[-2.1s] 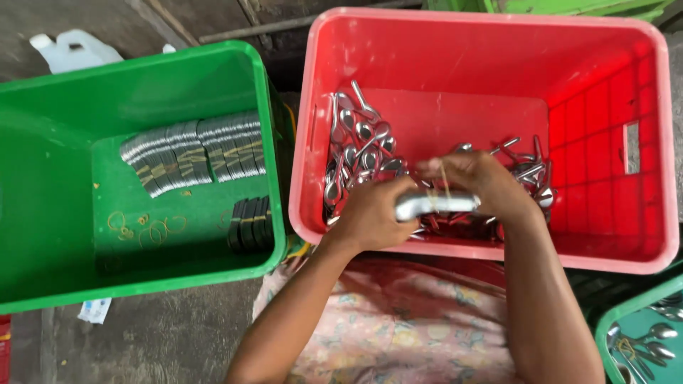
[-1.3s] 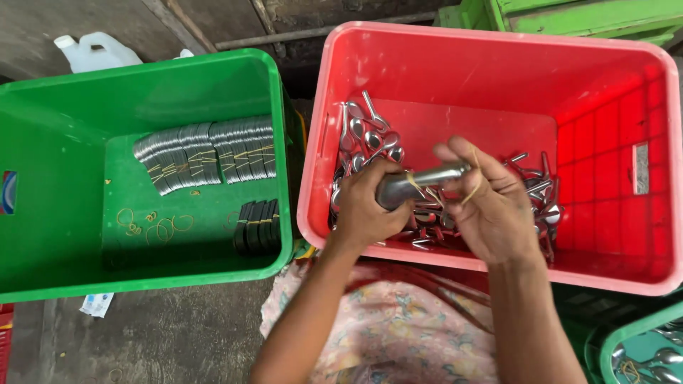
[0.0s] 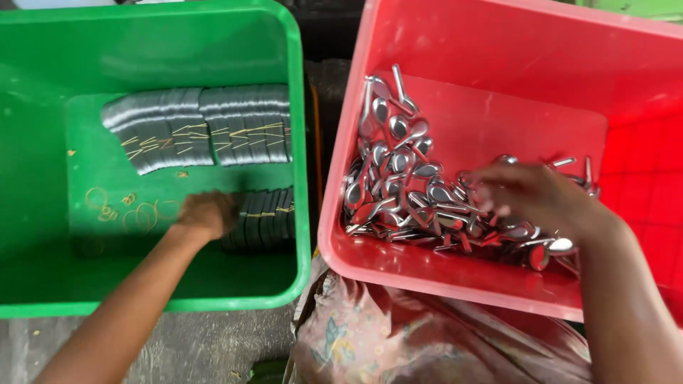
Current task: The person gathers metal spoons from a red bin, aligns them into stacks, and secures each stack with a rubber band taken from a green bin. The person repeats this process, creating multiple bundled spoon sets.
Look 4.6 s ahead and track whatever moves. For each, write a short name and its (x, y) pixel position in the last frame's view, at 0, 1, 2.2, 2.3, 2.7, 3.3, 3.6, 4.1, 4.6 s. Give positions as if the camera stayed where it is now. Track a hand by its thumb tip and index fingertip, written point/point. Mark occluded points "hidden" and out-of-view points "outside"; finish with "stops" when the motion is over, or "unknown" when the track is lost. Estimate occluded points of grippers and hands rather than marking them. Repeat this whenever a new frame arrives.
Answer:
yellow rubber band: (219, 206) (239, 218) stops
stack of metal spoons: hidden hidden (495, 151) (529, 168) (579, 191) (587, 193) (547, 191) (554, 216) (469, 121)
left hand: (230, 201)/(223, 204) (376, 124)/(360, 97) (488, 138)/(495, 132) (523, 166)/(540, 163) (535, 196)/(530, 210) (526, 192)/(530, 214) (540, 209)/(532, 225) (555, 206)/(524, 247) (558, 204)/(520, 230)
right hand: (485, 191)/(470, 185) (412, 123)/(435, 116) (473, 140)/(486, 119) (509, 152)/(527, 131) (603, 160)/(608, 136) (622, 157)/(613, 146) (540, 174)/(553, 154) (541, 169)/(528, 166) (461, 123)/(459, 115)

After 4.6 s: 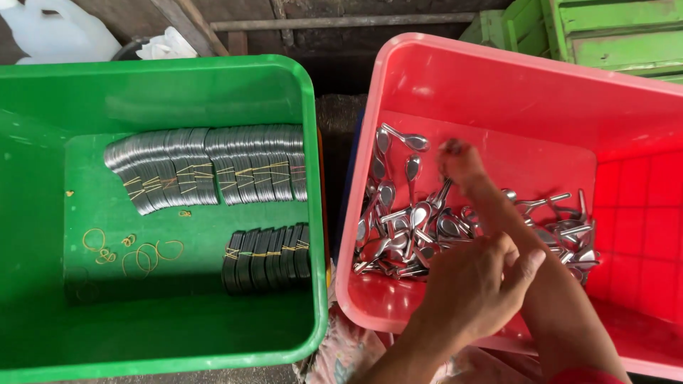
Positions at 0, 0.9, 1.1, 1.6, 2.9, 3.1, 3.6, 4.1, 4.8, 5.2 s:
stack of metal spoons: (452, 151) (430, 142) (447, 138) (419, 149) (444, 167) (463, 171) (447, 176) (462, 172) (427, 188) (445, 173)
left hand: (537, 257)/(504, 276) (554, 271)/(534, 275) (554, 273)/(535, 280) (552, 276)/(538, 280) (563, 289)/(536, 280) (567, 300)/(540, 283) (595, 321)/(561, 298) stops
right hand: (446, 153)/(443, 146) (422, 146)/(431, 151) (457, 128)/(463, 121) (416, 162)/(406, 142) (440, 176)/(440, 158) (449, 178)/(447, 174) (434, 181)/(439, 183) (461, 162)/(459, 151) (411, 195)/(427, 193) (438, 166)/(440, 158)

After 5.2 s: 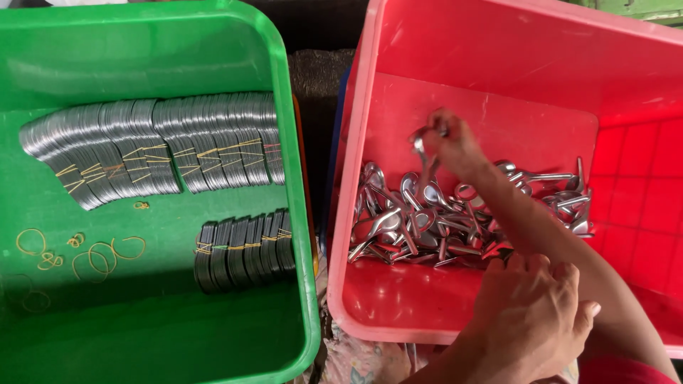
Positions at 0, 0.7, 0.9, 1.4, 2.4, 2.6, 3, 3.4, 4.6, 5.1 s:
stack of metal spoons: (431, 144) (432, 168) (457, 176) (594, 188) (572, 224) (618, 234) (647, 221) (632, 225) outside (673, 218)
left hand: (592, 307)/(553, 281) (589, 305)/(552, 280) (576, 296)/(539, 277) (414, 167)/(423, 167) (533, 196)/(541, 190) (501, 135)/(494, 126) (395, 140)/(393, 141) (582, 169)/(590, 161) (616, 180)/(622, 138) (451, 165)/(441, 160)
right hand: (424, 137)/(425, 128) (420, 174)/(424, 169) (436, 182)/(438, 175) (643, 165)/(639, 160) (534, 221)/(562, 200) (633, 208)/(645, 192) (670, 192)/(675, 174) (623, 221)/(641, 189) outside outside

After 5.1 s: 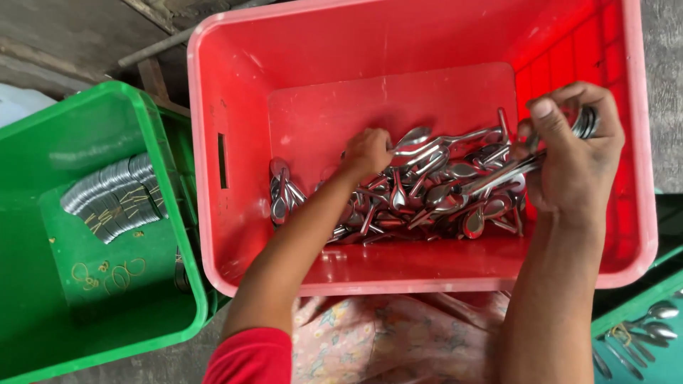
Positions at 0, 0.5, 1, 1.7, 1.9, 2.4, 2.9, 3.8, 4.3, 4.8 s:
stack of metal spoons: (534, 155) (535, 148) (467, 165) (381, 186) (381, 190) (449, 173) (407, 174) (401, 177) (442, 164) (420, 154)
left hand: (394, 154)/(384, 153) (420, 137)/(406, 137) (381, 123)/(383, 123) (315, 192)/(314, 178) (334, 200)/(333, 190) (357, 164)/(354, 149) (371, 139)/(380, 121) (369, 148)/(370, 143) (324, 189)/(324, 188) (348, 120)/(349, 108)
right hand: (537, 105)/(564, 98) (557, 121)/(597, 91) (447, 146)/(455, 131) (344, 200)/(360, 161) (351, 206)/(358, 178) (442, 149)/(459, 110) (395, 167)/(399, 137) (386, 166)/(394, 143) (446, 132)/(461, 108) (411, 131)/(435, 109)

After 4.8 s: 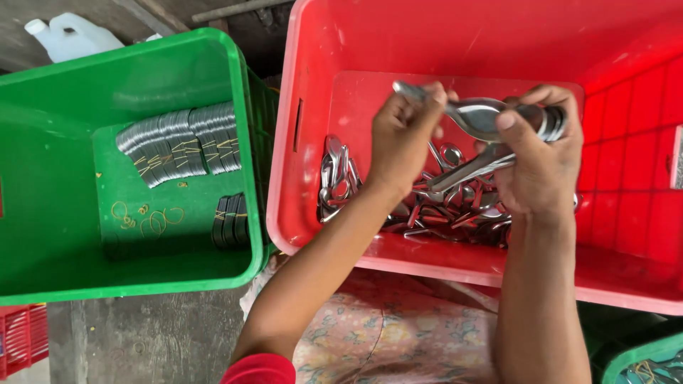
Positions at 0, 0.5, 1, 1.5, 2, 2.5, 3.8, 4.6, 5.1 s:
stack of metal spoons: (507, 144) (521, 157) (298, 238) (158, 289) hidden hidden (386, 198) (358, 240) (396, 252)
yellow rubber band: (158, 221) (158, 221) (158, 221) (158, 221) (158, 221) hidden hidden (403, 233) (469, 250)
left hand: (439, 102)/(439, 91) (402, 177)/(379, 139) (286, 281)/(300, 242) (164, 306)/(155, 295) (126, 228)/(131, 222) (157, 219)/(164, 229) (416, 175)/(403, 185) (380, 240)/(367, 246) (423, 247)/(431, 239)
right hand: (504, 120)/(530, 101) (533, 113)/(559, 102) (294, 233)/(296, 197) (168, 301)/(134, 272) unknown

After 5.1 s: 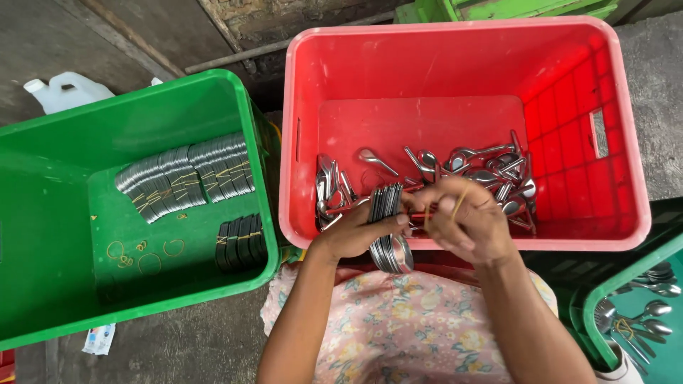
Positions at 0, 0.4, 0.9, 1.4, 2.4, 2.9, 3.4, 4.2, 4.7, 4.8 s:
stack of metal spoons: (388, 227) (397, 240) (429, 202) (363, 160) (351, 151) (404, 191) (378, 165) (381, 197) (175, 197) (172, 214)
yellow rubber band: (443, 209) (399, 215) (429, 189) (394, 198) (370, 187) (416, 178) (384, 178) (396, 188) (175, 193) (170, 221)
left hand: (410, 218)/(413, 215) (413, 251)/(412, 240) (431, 235)/(416, 206) (380, 195)/(376, 188) (373, 176)/(365, 173) (398, 206)/(391, 183) (387, 194)/(383, 191) (375, 212)/(368, 187) (190, 218)/(184, 211) (180, 235)/(169, 235)
right hand: (450, 201)/(426, 183) (387, 234)/(390, 219) (416, 200)/(417, 188) (451, 237)/(420, 248) (415, 229)/(395, 243) (426, 174)/(416, 141) (398, 211)/(400, 210) (407, 187)/(409, 165) (410, 215)/(401, 192) (427, 211)/(417, 185)

